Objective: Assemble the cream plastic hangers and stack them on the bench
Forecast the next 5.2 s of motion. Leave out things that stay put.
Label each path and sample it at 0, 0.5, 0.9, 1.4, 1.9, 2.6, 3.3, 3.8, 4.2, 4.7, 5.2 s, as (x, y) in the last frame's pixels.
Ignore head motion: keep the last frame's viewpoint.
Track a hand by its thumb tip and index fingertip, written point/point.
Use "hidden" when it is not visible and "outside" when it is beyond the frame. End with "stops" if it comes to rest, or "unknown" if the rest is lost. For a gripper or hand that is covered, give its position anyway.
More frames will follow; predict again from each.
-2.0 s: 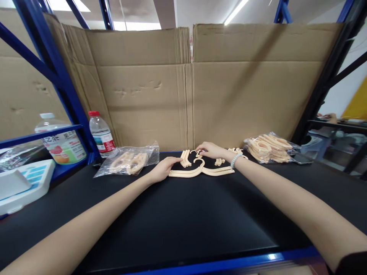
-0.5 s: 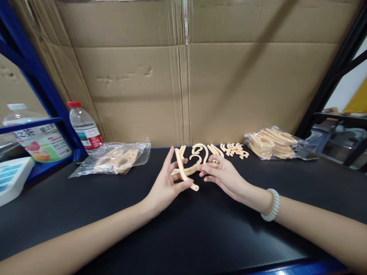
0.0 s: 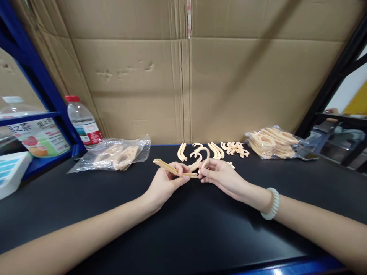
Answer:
cream plastic hanger arm: (174, 171) (174, 173) (175, 174) (176, 175) (177, 177) (178, 170) (178, 165) (178, 165) (176, 163) stops
cream plastic hanger hook: (205, 153) (201, 156) (202, 156) (202, 156) (202, 158) (199, 159) (192, 158) (193, 158) (190, 158) (195, 159) (195, 159)
cream plastic hanger arm: (213, 150) (213, 150) (213, 150) (213, 150) (213, 150) (213, 150) (213, 150) (214, 152) (210, 148) (203, 151) (209, 159)
left hand: (192, 177)/(181, 178) (193, 179)/(181, 181) (194, 180)/(181, 182) (195, 181)/(182, 184) (196, 183)/(182, 187) (195, 179)/(183, 169) (198, 178)/(187, 171) (199, 179)/(188, 170) (196, 176)/(187, 168) (196, 177)/(189, 172) (196, 179)/(189, 172)
right hand: (199, 172)/(203, 171) (199, 171)/(201, 175) (198, 172)/(199, 175) (198, 173)/(203, 176) (196, 176)/(204, 177) (195, 174)/(202, 177) (212, 150)/(211, 149) (214, 155)/(211, 158) (225, 137)/(222, 141) (206, 168)/(202, 153) (197, 178)/(196, 170)

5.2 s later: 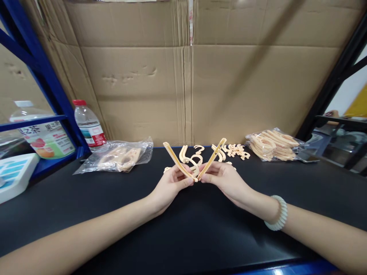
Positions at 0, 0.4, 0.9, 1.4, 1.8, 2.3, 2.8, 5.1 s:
cream plastic hanger arm: (178, 163) (178, 164) (180, 164) (182, 164) (171, 156) (182, 170) (187, 174) hidden
cream plastic hanger hook: (197, 160) (197, 160) (197, 159) (194, 160) (180, 151) (200, 158) stops
cream plastic hanger arm: (211, 160) (208, 161) (208, 162) (209, 160) (210, 165) (218, 170) stops
left hand: (198, 180)/(191, 173) (198, 181)/(190, 174) (199, 183)/(195, 176) (199, 183)/(195, 176) (184, 163)/(182, 164) (176, 170)/(174, 168) (173, 176)/(175, 175) unknown
right hand: (199, 179)/(198, 171) (198, 183)/(199, 176) (197, 183)/(199, 176) (196, 179)/(201, 175) (214, 168)/(214, 165) (226, 171)/(227, 169) (226, 176)/(226, 173) (187, 191)/(185, 193)

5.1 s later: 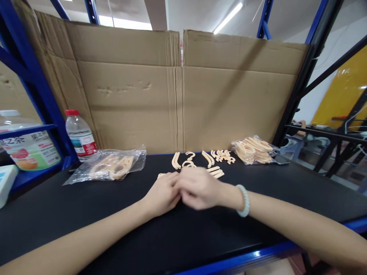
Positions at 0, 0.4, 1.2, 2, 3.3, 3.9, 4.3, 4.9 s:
cream plastic hanger arm: (177, 160) (177, 160) (177, 160) (178, 161) (188, 167) (181, 171) (175, 180) (173, 186)
cream plastic hanger hook: (190, 155) (190, 155) (190, 155) (191, 155) (199, 176) (199, 168) stops
right hand: (181, 194)/(179, 195) (206, 183)/(201, 171) (207, 162)/(203, 162) (192, 155)/(190, 158) (200, 174)/(197, 173) (197, 184)/(204, 173) (195, 189)/(196, 186) (194, 187)/(194, 188)

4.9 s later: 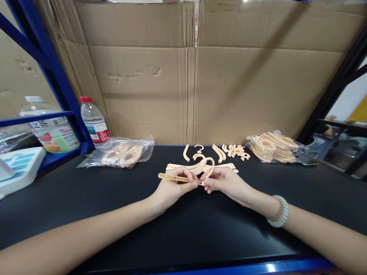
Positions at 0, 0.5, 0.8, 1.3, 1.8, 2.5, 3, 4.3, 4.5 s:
cream plastic hanger arm: (179, 179) (180, 181) (180, 178) (180, 178) (181, 175) (186, 167) (184, 166) (182, 165) (181, 165)
cream plastic hanger hook: (210, 163) (208, 163) (209, 162) (209, 163) (211, 162) (209, 161) (203, 159) (197, 158) (194, 160)
cream plastic hanger arm: (217, 153) (217, 153) (217, 153) (217, 153) (217, 153) (217, 153) (219, 152) (209, 153) (208, 153)
left hand: (200, 183)/(192, 184) (201, 184)/(192, 185) (202, 184)/(192, 185) (200, 185)/(192, 185) (203, 183)/(192, 182) (202, 179)/(195, 169) (201, 176)/(193, 169) (200, 176)/(190, 166) (200, 177)/(190, 168)
right hand: (203, 182)/(203, 182) (202, 181)/(203, 183) (201, 181)/(203, 182) (201, 182)/(204, 182) (202, 180)/(205, 181) (202, 179)/(200, 180) (223, 158)/(218, 160) (212, 169)/(211, 155) (207, 171)/(208, 167)

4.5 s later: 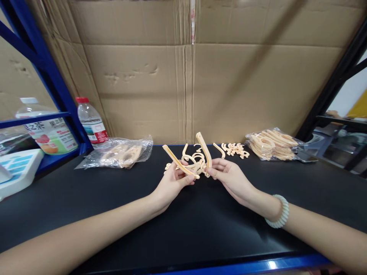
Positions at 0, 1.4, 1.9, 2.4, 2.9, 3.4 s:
cream plastic hanger arm: (179, 164) (182, 166) (174, 160) (180, 161) (187, 168) (186, 166)
cream plastic hanger hook: (192, 160) (195, 162) (189, 151) (202, 143) (199, 157) (199, 155)
cream plastic hanger arm: (206, 152) (208, 159) (216, 165) (222, 161) (217, 167) (217, 165)
left hand: (199, 176)/(188, 167) (202, 182)/(191, 172) (192, 169)/(184, 165) (175, 160)/(171, 159) (175, 179)/(172, 180) (173, 172)/(172, 175)
right hand: (206, 170)/(206, 166) (202, 180)/(206, 177) (213, 171)/(214, 165) (227, 163)/(229, 157) (226, 179)/(229, 175) (225, 175)/(228, 172)

